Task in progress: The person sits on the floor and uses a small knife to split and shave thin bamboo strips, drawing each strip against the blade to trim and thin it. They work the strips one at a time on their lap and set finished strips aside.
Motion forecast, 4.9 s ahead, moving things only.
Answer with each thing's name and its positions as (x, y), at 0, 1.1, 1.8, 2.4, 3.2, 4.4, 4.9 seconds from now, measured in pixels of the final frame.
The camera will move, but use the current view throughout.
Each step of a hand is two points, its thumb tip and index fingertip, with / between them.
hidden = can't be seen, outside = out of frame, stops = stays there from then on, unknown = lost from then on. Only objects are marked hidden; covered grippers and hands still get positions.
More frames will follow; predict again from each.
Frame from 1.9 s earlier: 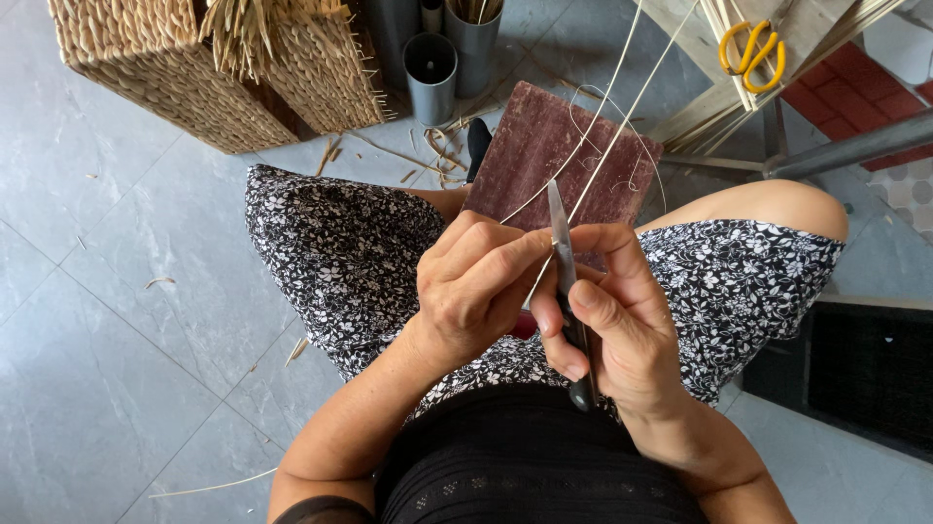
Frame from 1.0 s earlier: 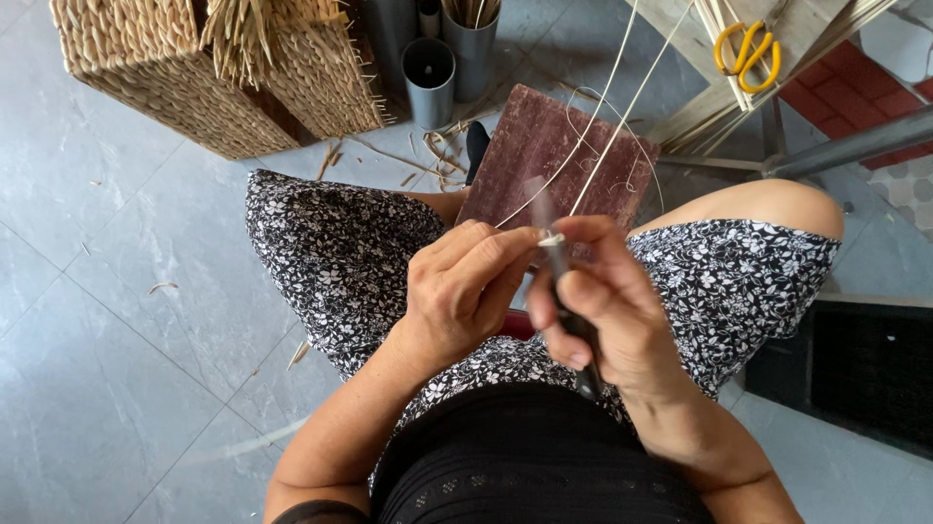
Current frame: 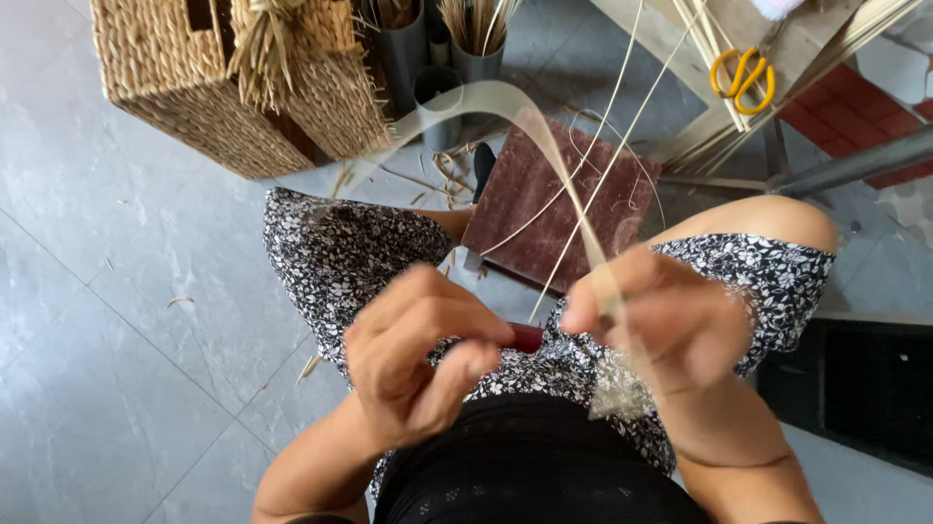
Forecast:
small black-handled knife: (620, 298) (612, 170) (595, 159) (585, 175) (682, 92) (918, 153) outside
long thin bamboo strip: (554, 153) (594, 189) (584, 166) (577, 176) (585, 173) (564, 211) (112, 288)
left hand: (508, 334)/(501, 313) (482, 319)/(496, 294) (524, 240)/(545, 261) (501, 245)/(527, 259) (465, 267)/(488, 284) (221, 317)/(246, 318) (102, 319)/(131, 314)
right hand: (604, 335)/(578, 317) (596, 185)/(604, 143) (587, 175)/(593, 127) (586, 189)/(586, 157) (681, 121)/(686, 92) outside outside

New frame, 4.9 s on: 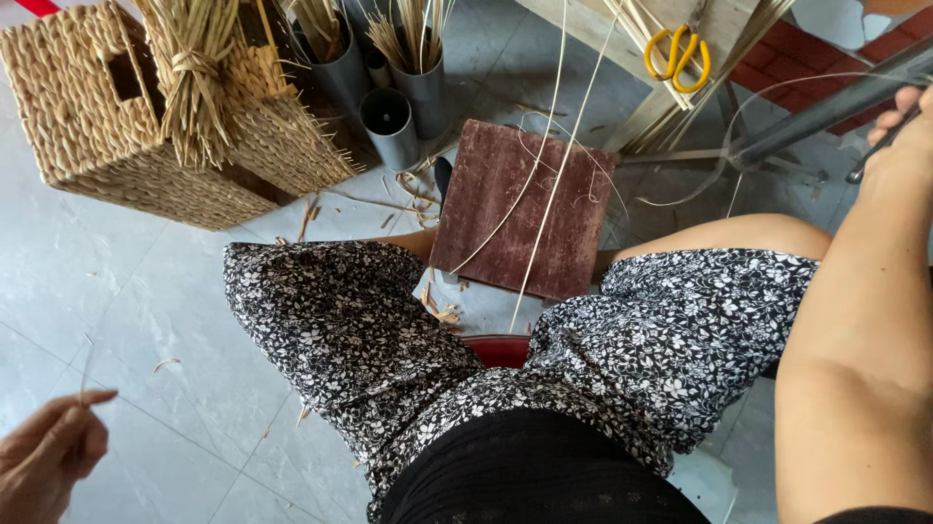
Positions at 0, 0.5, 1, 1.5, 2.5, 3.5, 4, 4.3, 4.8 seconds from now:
small black-handled knife: (892, 134) (793, 83) (745, 105) (603, 124) (616, 183) (592, 115) (861, 114) (758, 176) (725, 142)
long thin bamboo strip: (88, 371) (400, 117) (537, 141) (553, 134) stops
short bamboo strip piece: hidden hidden hidden hidden (547, 153) (503, 254) (544, 152) (503, 166) (519, 174)
curly bamboo shaving: (802, 80) (763, 64) (768, 44) (570, 171) (559, 127) (565, 120) hidden hidden hidden
left hand: (85, 401)/(115, 390) (377, 225)/(400, 203) (510, 173)/(515, 166) (545, 149)/(556, 161) (539, 171)/(543, 175) (545, 187)/(542, 195) (540, 186)/(545, 187) (489, 149)/(489, 152) (500, 155)/(499, 159)
right hand: outside/(929, 49) (795, 59)/(781, 47) (746, 72)/(728, 59) (604, 141)/(600, 104) (596, 159)/(563, 136) (594, 129)/(580, 104) (879, 69)/(864, 78) (757, 186)/(762, 183) (705, 165)/(708, 166)

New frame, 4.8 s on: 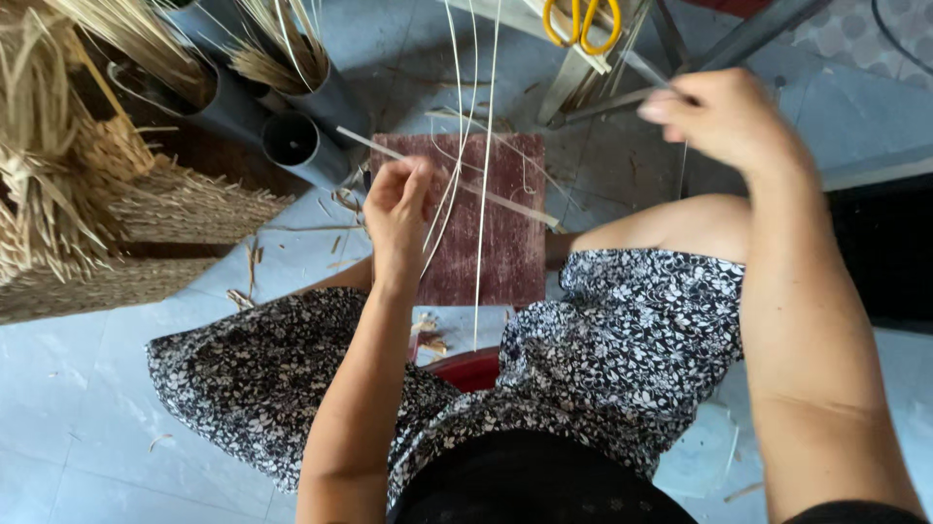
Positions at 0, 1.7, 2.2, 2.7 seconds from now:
small black-handled knife: (663, 87) hidden (532, 159) (562, 174)
long thin bamboo strip: (485, 163) (554, 154) (522, 179) (578, 193)
short bamboo strip piece: (449, 179) hidden hidden (415, 237)
left hand: (423, 164)/(423, 169) (538, 345)/(563, 338) (465, 323)/(480, 315) (279, 350)/(278, 349)
right hand: (647, 119)/(651, 116) outside/(612, 5) (540, 177)/(527, 172) (576, 182)/(579, 185)

